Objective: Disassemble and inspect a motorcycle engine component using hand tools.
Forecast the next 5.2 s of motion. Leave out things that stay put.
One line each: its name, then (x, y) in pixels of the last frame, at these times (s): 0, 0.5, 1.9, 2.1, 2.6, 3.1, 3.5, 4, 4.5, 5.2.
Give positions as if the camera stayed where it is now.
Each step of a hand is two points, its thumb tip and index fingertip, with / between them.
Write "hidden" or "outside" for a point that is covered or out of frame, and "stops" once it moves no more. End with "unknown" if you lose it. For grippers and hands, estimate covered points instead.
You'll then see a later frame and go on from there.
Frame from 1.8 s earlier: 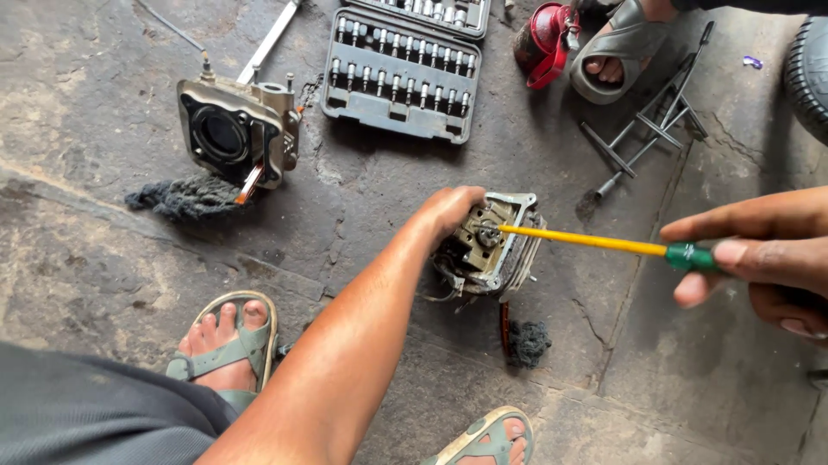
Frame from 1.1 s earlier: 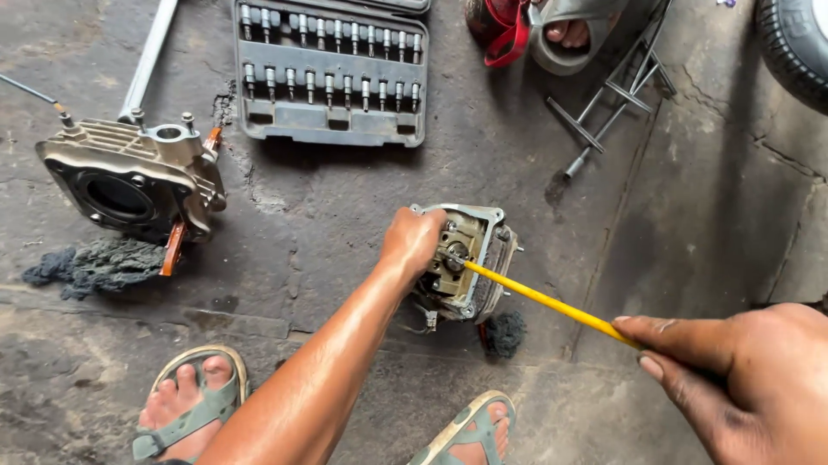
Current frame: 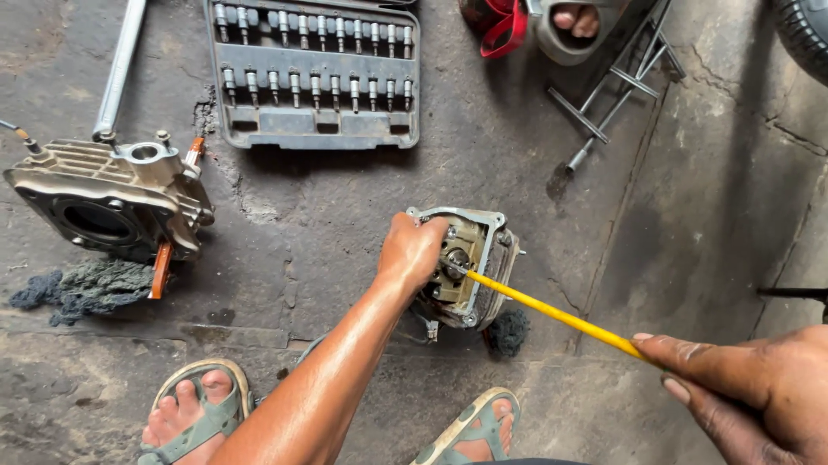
yellow screwdriver with green handle: (611, 338) (642, 314) outside stops
engine cylinder head: (464, 269) (462, 262) (457, 291) (457, 293) (458, 296) (453, 292) (452, 291) (452, 287) (456, 288) (458, 284)
left hand: (441, 221)/(419, 230) (438, 211)/(427, 223) (433, 215)/(446, 228) (432, 224)/(443, 233) (436, 224)/(446, 239) (438, 219)/(449, 236) (438, 216)/(446, 237) (437, 214)/(445, 234) stops
right hand: (679, 382)/(648, 340) (671, 320)/(653, 301) (483, 328)/(510, 237) (478, 312)/(493, 255) (470, 313)/(477, 269) (462, 291)/(460, 269) (462, 291)/(462, 270) (459, 292)/(461, 272) (459, 290)/(463, 273) (456, 282)/(459, 266)

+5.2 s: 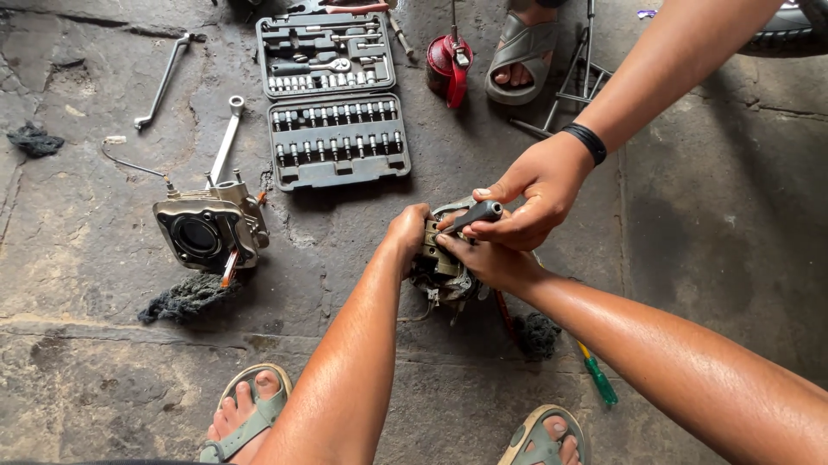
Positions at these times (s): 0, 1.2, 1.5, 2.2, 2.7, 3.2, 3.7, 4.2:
left hand: (429, 215)/(439, 225) (418, 215)/(441, 226) (424, 205)/(447, 216) (422, 205)/(447, 218) (422, 211)/(445, 225) (419, 198)/(437, 211) (421, 203)/(438, 217) (416, 211)/(437, 222)
right hand: (437, 240)/(441, 233) (510, 204)/(450, 211) (522, 212)/(457, 208) (490, 215)/(455, 208) (478, 222)/(455, 216) (479, 206)/(456, 200) (487, 211)/(456, 200) (482, 220)/(449, 207)

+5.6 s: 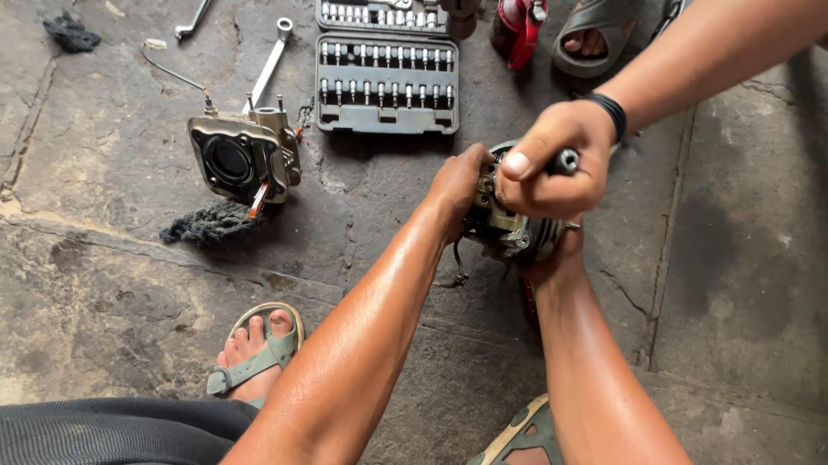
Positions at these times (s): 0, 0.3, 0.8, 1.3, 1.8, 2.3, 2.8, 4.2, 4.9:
engine cylinder head: (514, 213) (510, 210) (508, 211) (505, 211) (502, 213) (497, 214) (503, 212) (506, 206) (505, 201)
left hand: (487, 154)/(503, 171) (472, 151)/(496, 169) (468, 144)/(491, 168) (471, 148)/(489, 174) (473, 151)/(490, 168) (468, 146)/(482, 163) (468, 142)/(489, 166) (477, 149)/(498, 167) (469, 135)/(501, 157)
right hand: (556, 171)/(520, 163) (557, 172)/(520, 164) (542, 172)/(511, 165) (539, 174)/(509, 168) (538, 179)/(510, 168) (534, 185)/(512, 171) (543, 178)/(510, 167) (543, 170)/(506, 153) (541, 169)/(504, 156)

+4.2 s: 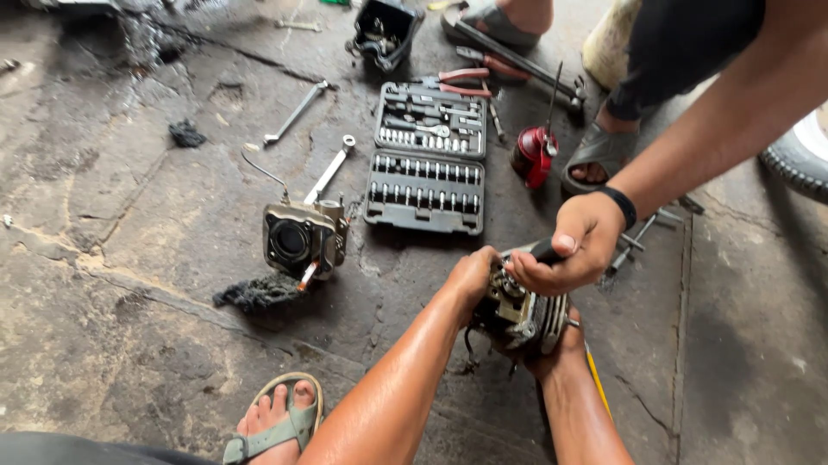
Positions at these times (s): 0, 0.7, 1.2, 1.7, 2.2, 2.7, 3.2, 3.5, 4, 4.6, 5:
left hand: (495, 256)/(513, 273) (489, 245)/(516, 264) (496, 246)/(514, 270) (491, 256)/(502, 270) (494, 260)/(507, 273) (494, 269)/(512, 280) (506, 254)/(525, 268) stops
right hand: (551, 277)/(519, 261) (550, 276)/(518, 264) (564, 271)/(523, 261) (559, 279)/(514, 262) (562, 282)/(511, 268) (528, 282)/(516, 279) (549, 281)/(530, 267) (576, 283)/(532, 258) (579, 276)/(537, 257) (580, 282)/(535, 265) (574, 279)/(531, 261)

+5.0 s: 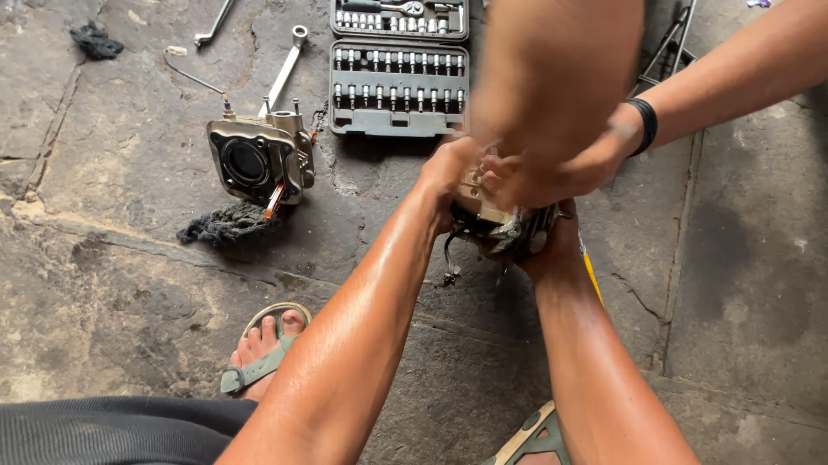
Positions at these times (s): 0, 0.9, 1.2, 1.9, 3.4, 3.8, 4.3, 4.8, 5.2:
engine cylinder head: (505, 211) (506, 207) (508, 213) (508, 209) (509, 202) (511, 210) (511, 201) (516, 198) (513, 216)
left hand: (483, 140)/(500, 157) (485, 140)/(502, 158) (485, 144)/(505, 161) (484, 154)/(499, 167) (483, 140)/(500, 158) (491, 143)/(501, 159) (485, 151)/(500, 162) (484, 140)/(504, 153) (463, 122)/(505, 146)
right hand: (557, 168)/(508, 152) (567, 176)/(518, 157) (567, 175)/(519, 155) (565, 170)/(518, 147) (558, 170)/(516, 146) (568, 167)/(518, 161) (552, 159)/(519, 157) (572, 156)/(518, 143) (573, 165)/(527, 148)

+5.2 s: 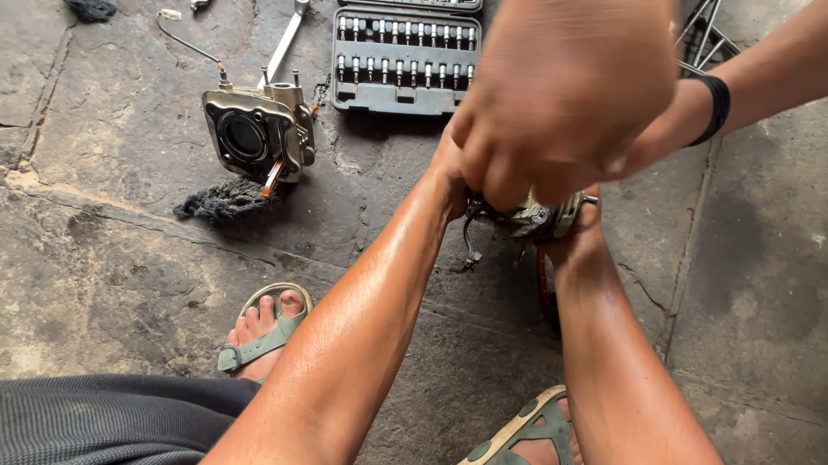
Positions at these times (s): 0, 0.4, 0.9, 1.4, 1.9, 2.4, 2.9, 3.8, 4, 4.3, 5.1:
engine cylinder head: (528, 207) (525, 179) (536, 180) (532, 180) (532, 183) (532, 187) (532, 186) (526, 194) stops
left hand: (481, 106)/(523, 134) (467, 95)/(528, 143) (485, 104)/(527, 149) (481, 104)/(528, 150) (480, 108)/(527, 155) (480, 109)/(528, 161) (479, 114)/(525, 163) (479, 125)/(521, 170) (477, 125)/(519, 168) (482, 128)/(520, 172) (483, 139)/(521, 176)
right hand: (594, 156)/(546, 136) (592, 151)/(549, 135) (586, 149)/(542, 145) (579, 148)/(544, 147) (575, 155)/(540, 151) (571, 161)/(543, 159) (570, 161)/(540, 157) (567, 164)/(536, 163) (565, 168)/(536, 165) stops

